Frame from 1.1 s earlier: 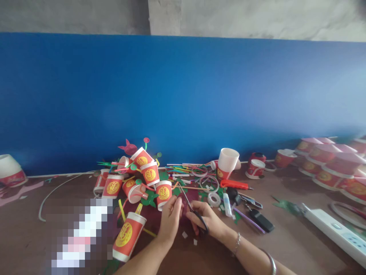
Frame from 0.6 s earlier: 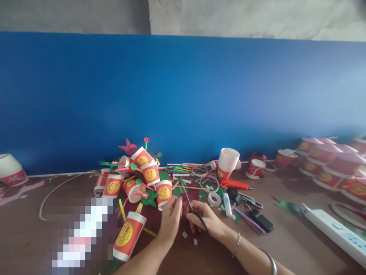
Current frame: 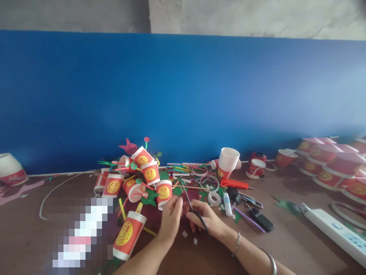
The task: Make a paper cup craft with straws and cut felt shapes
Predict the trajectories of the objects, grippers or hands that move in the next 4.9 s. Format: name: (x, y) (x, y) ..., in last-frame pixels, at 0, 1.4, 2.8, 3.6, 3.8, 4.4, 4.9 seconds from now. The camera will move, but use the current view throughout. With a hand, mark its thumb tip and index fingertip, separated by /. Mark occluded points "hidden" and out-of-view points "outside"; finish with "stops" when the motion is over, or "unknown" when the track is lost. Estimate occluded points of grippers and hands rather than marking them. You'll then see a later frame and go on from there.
black-handled scissors: (193, 210) (193, 210) (193, 209) (194, 210) (193, 210) (194, 211) (199, 201)
left hand: (183, 196)/(180, 210) (182, 196)/(178, 209) (181, 195)/(179, 208) (181, 196)/(179, 208) (181, 196)/(180, 207) (182, 197)/(179, 208) (189, 202)/(186, 216)
right hand: (184, 216)/(190, 217) (184, 217)/(192, 218) (184, 216)/(191, 218) (185, 216)/(191, 219) (185, 218)/(191, 220) (187, 220)/(194, 221) (192, 206)/(196, 210)

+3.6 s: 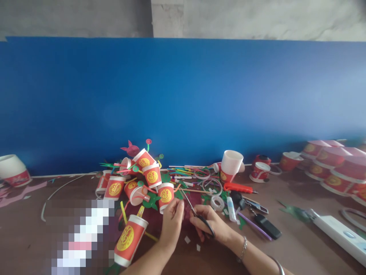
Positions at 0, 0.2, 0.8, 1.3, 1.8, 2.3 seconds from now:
black-handled scissors: (196, 215) (196, 215) (197, 216) (202, 206) (195, 204) (190, 203)
left hand: (183, 200)/(181, 213) (183, 200)/(182, 212) (184, 201)/(181, 213) (191, 206)/(189, 221) (213, 247)/(208, 227) (211, 245)/(208, 227)
right hand: (187, 221)/(194, 225) (187, 223)/(193, 225) (189, 225)/(196, 226) (195, 210)/(199, 214) unknown

